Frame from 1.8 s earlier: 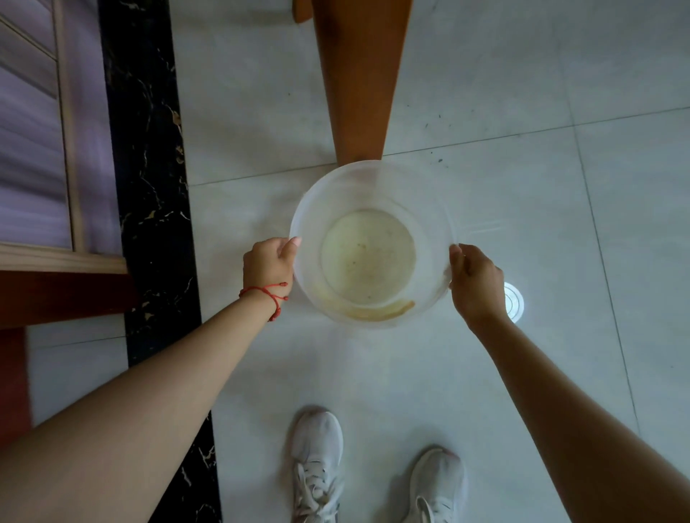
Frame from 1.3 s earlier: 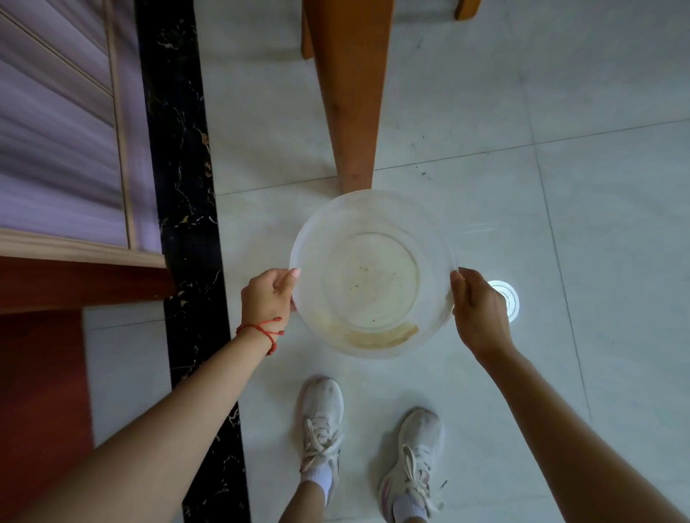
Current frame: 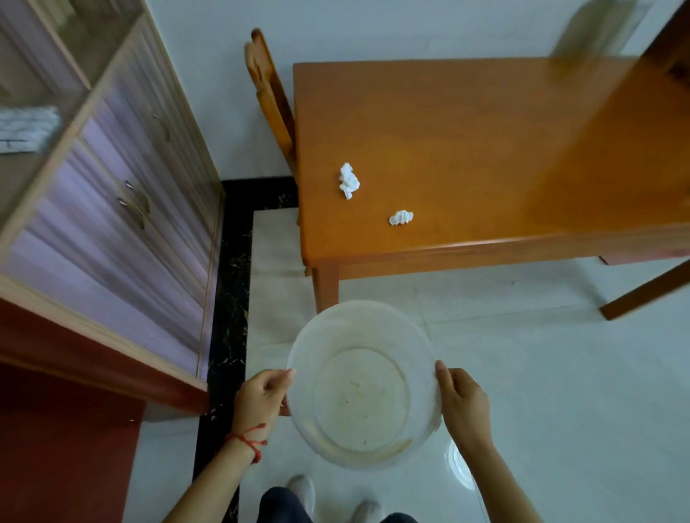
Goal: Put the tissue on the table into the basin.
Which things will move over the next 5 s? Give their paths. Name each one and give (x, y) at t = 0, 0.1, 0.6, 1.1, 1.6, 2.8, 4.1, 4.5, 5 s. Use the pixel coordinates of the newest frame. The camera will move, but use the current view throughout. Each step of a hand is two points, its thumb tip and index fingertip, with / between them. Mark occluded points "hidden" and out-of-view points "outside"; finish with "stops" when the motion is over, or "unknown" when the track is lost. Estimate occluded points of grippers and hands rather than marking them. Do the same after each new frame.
translucent plastic basin: (364, 385) (369, 384) (390, 371) (400, 335) (418, 321) (416, 309) (389, 322) (344, 384) (244, 456)
small crumpled white tissue: (401, 218) (401, 218) (401, 218) (401, 218) (401, 218) (400, 216) (361, 327) (312, 400) (200, 483)
left hand: (294, 369)/(293, 378) (298, 366)/(295, 377) (316, 352)/(315, 369) (335, 325)/(336, 338) (355, 325)/(362, 333) (358, 319)/(368, 333) (335, 352)/(343, 377) (286, 444)/(304, 459) outside
right hand: (439, 363)/(433, 386) (447, 359)/(440, 384) (469, 346)/(463, 371) (469, 322)/(465, 342) (468, 292)/(470, 310) (395, 212)/(393, 206) (423, 273)/(414, 265) (371, 315)/(362, 314) (292, 369)/(286, 368)

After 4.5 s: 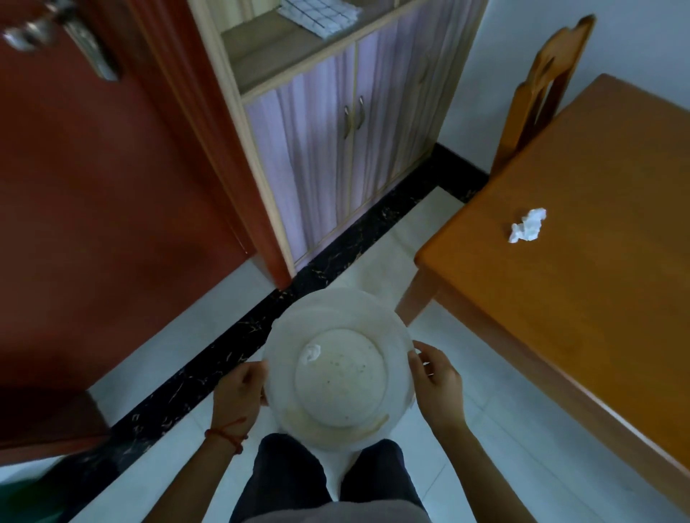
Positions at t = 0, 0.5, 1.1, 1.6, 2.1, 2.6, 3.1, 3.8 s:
translucent plastic basin: (340, 370) (248, 337) (279, 252) (336, 177) (387, 144) (427, 149) (433, 158) (435, 158)
small crumpled white tissue: (312, 354) (216, 322) (258, 237) (319, 162) (377, 129) (422, 133) (435, 142) (439, 140)
left hand: (270, 359)/(272, 380) (179, 321)/(186, 333) (226, 225)/(230, 244) (297, 145)/(291, 162) (358, 116)/(354, 122) (408, 117)/(402, 119) (429, 125)/(421, 129) (433, 125)/(422, 124)
right hand: (412, 349)/(408, 340) (320, 321)/(320, 316) (344, 250)/(341, 247) (389, 186)/(388, 187) (433, 160)/(434, 160) (466, 173)/(466, 177) (458, 190)/(459, 195) (526, 209)/(548, 218)

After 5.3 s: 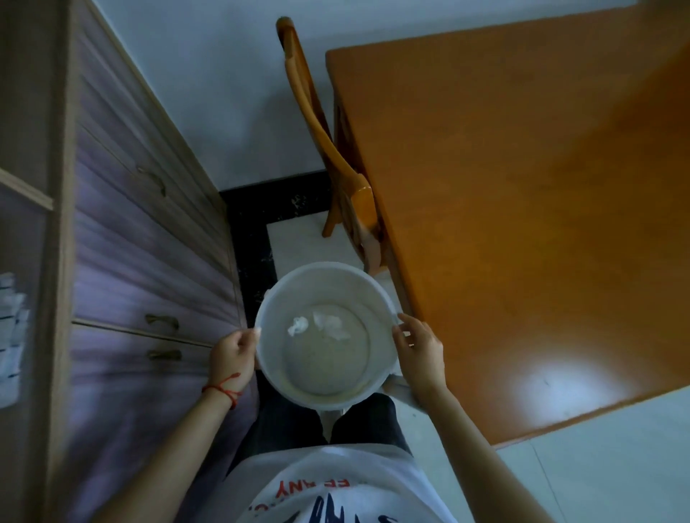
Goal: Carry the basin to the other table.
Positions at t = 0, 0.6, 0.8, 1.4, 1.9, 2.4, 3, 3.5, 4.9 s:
translucent plastic basin: (328, 336) (332, 413) (340, 466) outside outside outside outside outside outside
small crumpled white tissue: (298, 326) (302, 405) (309, 459) outside outside outside outside outside outside
large crumpled white tissue: (331, 326) (339, 399) (347, 452) outside outside outside outside outside outside
left hand: (262, 325)/(262, 345) (255, 408)/(255, 425) (258, 454)/(261, 482) outside outside outside outside outside outside
right hand: (397, 323)/(397, 311) (409, 398)/(408, 382) (422, 452)/(419, 436) outside outside outside outside outside outside

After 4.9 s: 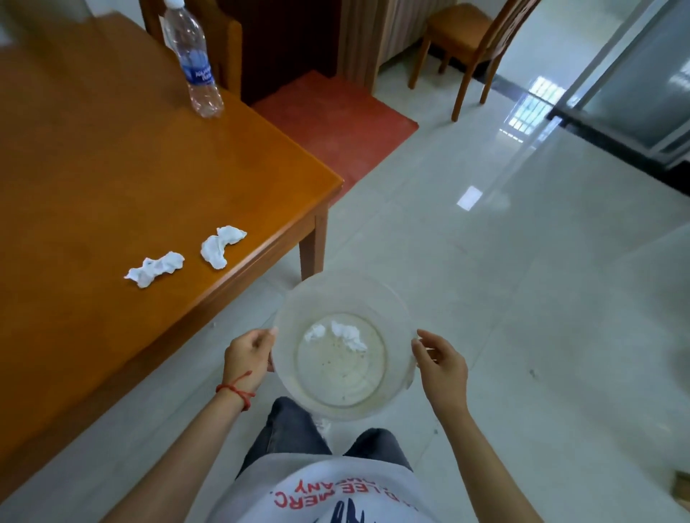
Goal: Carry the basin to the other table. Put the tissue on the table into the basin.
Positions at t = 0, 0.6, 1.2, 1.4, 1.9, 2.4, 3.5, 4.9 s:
translucent plastic basin: (344, 345) (311, 324) (285, 331) (276, 328) (275, 326) (278, 327) (262, 338) (258, 348)
small crumpled white tissue: (315, 332) (282, 330) (254, 349) (245, 348) (246, 349) (248, 351) (231, 364) (223, 374)
large crumpled white tissue: (348, 336) (311, 314) (280, 325) (270, 323) (267, 322) (268, 322) (253, 333) (253, 343)
curved crumpled white tissue: (221, 245) (221, 245) (221, 245) (221, 245) (221, 245) (218, 250) (229, 344) (224, 350)
long crumpled white tissue: (154, 269) (154, 269) (154, 269) (154, 269) (154, 269) (154, 269) (154, 269) (236, 361)
left hand: (274, 326)/(282, 340) (241, 348)/(255, 358) (220, 376)/(238, 382) (214, 375)/(232, 380) (219, 376)/(242, 391) (222, 380)/(244, 390) (212, 399)/(231, 403) (204, 416)/(228, 420)
right hand: (417, 339)/(416, 330) (366, 283)/(362, 278) (325, 277)/(320, 273) (314, 274)/(309, 272) (233, 239)/(232, 225) (220, 251)/(211, 240) (169, 272)/(154, 250) (240, 324)/(222, 304)

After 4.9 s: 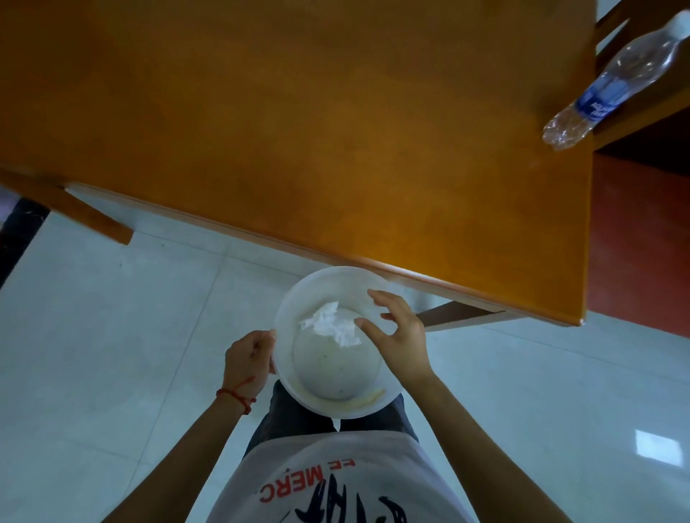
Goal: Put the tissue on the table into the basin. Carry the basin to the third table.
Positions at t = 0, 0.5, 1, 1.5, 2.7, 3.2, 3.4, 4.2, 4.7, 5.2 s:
translucent plastic basin: (344, 342) (352, 365) (404, 438) outside outside outside outside outside outside outside
large crumpled white tissue: (346, 334) (360, 354) (418, 433) outside outside outside outside outside outside outside
curved crumpled white tissue: (328, 313) (345, 329) (414, 399) outside outside outside outside outside outside outside
long crumpled white tissue: (325, 325) (325, 347) (381, 394) outside outside outside outside outside outside outside
left hand: (270, 330)/(274, 354) (283, 332)/(288, 346) (358, 366)/(347, 381) (466, 518)/outside outside outside outside outside outside outside
right hand: (357, 319)/(366, 291) (430, 371)/(435, 358) (479, 498)/(478, 488) outside outside outside outside outside outside outside

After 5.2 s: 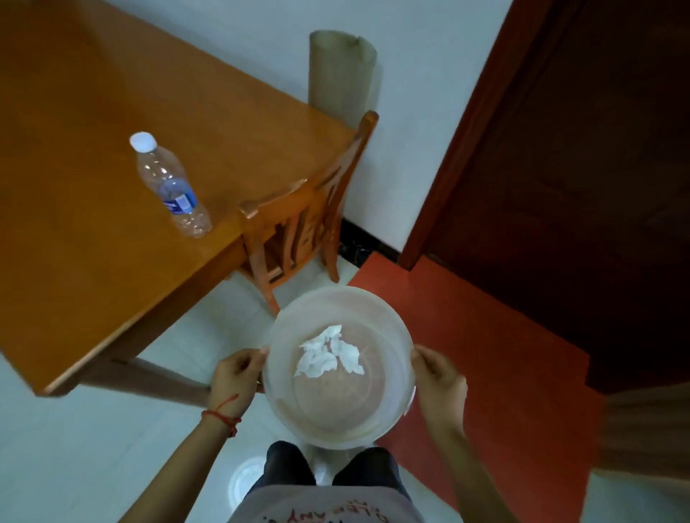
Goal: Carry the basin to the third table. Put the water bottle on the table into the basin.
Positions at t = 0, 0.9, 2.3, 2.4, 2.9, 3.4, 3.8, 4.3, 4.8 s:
translucent plastic basin: (339, 367) (234, 332) (229, 297) (229, 297) (229, 295) (229, 297) (229, 299) (228, 304) (216, 332)
large crumpled white tissue: (348, 356) (236, 321) (231, 295) (231, 295) (228, 294) (227, 296) hidden hidden hidden
curved crumpled white tissue: (327, 336) (207, 318) (205, 295) (205, 295) (202, 293) (202, 295) hidden hidden hidden
long crumpled white tissue: (316, 362) (211, 341) (213, 313) (213, 314) (210, 312) (210, 315) hidden hidden hidden
clear water bottle with blue label: (174, 189) (174, 189) (174, 189) (174, 189) (176, 190) (163, 180) (217, 288) (227, 309) (211, 339)
left hand: (267, 347)/(275, 360) (149, 359)/(168, 365) (153, 326)/(172, 335) (153, 327)/(174, 339) (155, 326)/(172, 332) (156, 330)/(173, 338) (155, 329)/(173, 336) (157, 340)/(177, 347) (149, 393)/(175, 395)
right hand: (413, 355)/(409, 345) (288, 283)/(284, 278) (226, 212)/(220, 200) (207, 188)/(205, 176) (146, 169)/(155, 131) (137, 142)/(143, 118) (176, 254)/(177, 244) (209, 258)/(200, 240) (247, 270)/(239, 263)

